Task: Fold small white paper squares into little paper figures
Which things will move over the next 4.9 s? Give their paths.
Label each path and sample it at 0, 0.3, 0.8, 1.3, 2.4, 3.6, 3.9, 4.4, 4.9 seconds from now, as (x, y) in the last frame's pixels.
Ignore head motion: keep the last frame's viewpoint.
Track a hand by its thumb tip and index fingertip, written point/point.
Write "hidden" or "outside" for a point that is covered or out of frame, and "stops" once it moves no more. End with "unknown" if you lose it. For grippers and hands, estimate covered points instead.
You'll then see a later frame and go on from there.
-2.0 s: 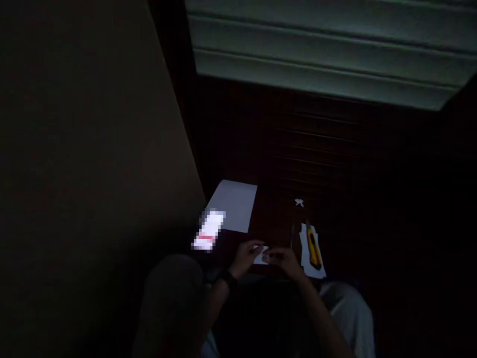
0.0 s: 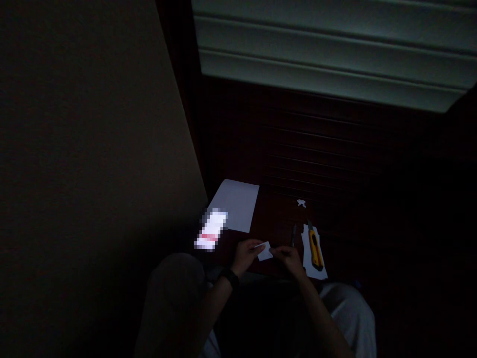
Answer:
small folded white paper square: (265, 252) (264, 253) (264, 254) (264, 255) (265, 257) (266, 258) (267, 258) stops
left hand: (264, 246)/(264, 244) (267, 250)/(266, 247) (267, 250)/(266, 249) (265, 247)/(267, 246) (266, 254)/(270, 247) (271, 259)/(271, 250) (272, 260)/(272, 248) (271, 261)/(272, 251) (268, 258)/(273, 249)

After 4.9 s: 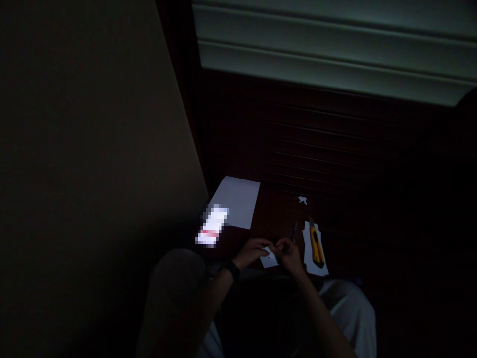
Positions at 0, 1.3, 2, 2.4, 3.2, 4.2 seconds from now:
right hand: (274, 246)/(278, 246) (272, 252)/(276, 249) (270, 256)/(276, 250) stops

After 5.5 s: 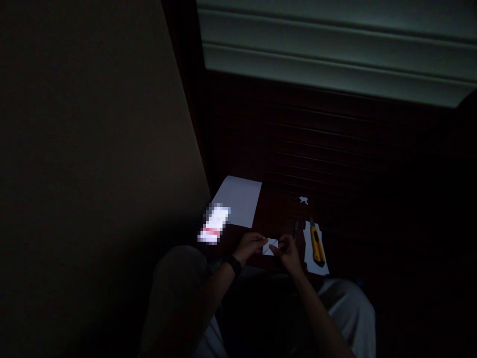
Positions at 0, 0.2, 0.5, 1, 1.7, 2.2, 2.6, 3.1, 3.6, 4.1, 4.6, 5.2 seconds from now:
right hand: (273, 247)/(280, 241) (274, 248)/(277, 244) (271, 251)/(268, 244) (269, 255)/(267, 244) (269, 255)/(266, 251) (270, 254)/(268, 253) (270, 254)/(269, 252) (269, 255)/(268, 254) (269, 249)/(269, 248) (272, 248)/(270, 246) stops

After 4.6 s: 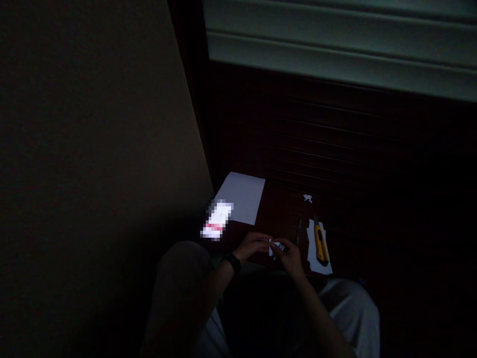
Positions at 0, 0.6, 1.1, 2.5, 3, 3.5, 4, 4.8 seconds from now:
left hand: (272, 244)/(273, 239) (273, 240)/(273, 241) (268, 235)/(269, 236) (275, 247)/(273, 251) (269, 241)/(269, 251) (273, 247)/(272, 257) stops
right hand: (274, 244)/(273, 243) (274, 245)/(274, 241) (283, 241)/(283, 229) (276, 250)/(276, 237) (276, 250)/(280, 230) (278, 247)/(280, 233) stops

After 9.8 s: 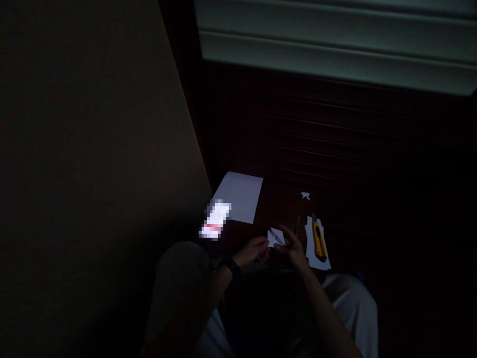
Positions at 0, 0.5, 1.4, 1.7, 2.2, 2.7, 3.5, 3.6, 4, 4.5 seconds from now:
small folded white paper square: (276, 238) (275, 238) (274, 244) (270, 251) (270, 247) (269, 246) (272, 254) stops
left hand: (270, 241)/(270, 249) (271, 241)/(270, 250) (268, 238)/(269, 244) (270, 240)/(268, 243) (266, 238)/(269, 238) (263, 238)/(267, 237) (269, 251)/(273, 243) (270, 252)/(274, 244) (269, 257)/(271, 252) (270, 248)/(269, 250)
right hand: (278, 245)/(282, 226) (277, 245)/(280, 227) (278, 248)/(276, 242) (275, 253)/(272, 247) (276, 249)/(273, 242) (277, 246)/(274, 237) (275, 248)/(277, 243) stops

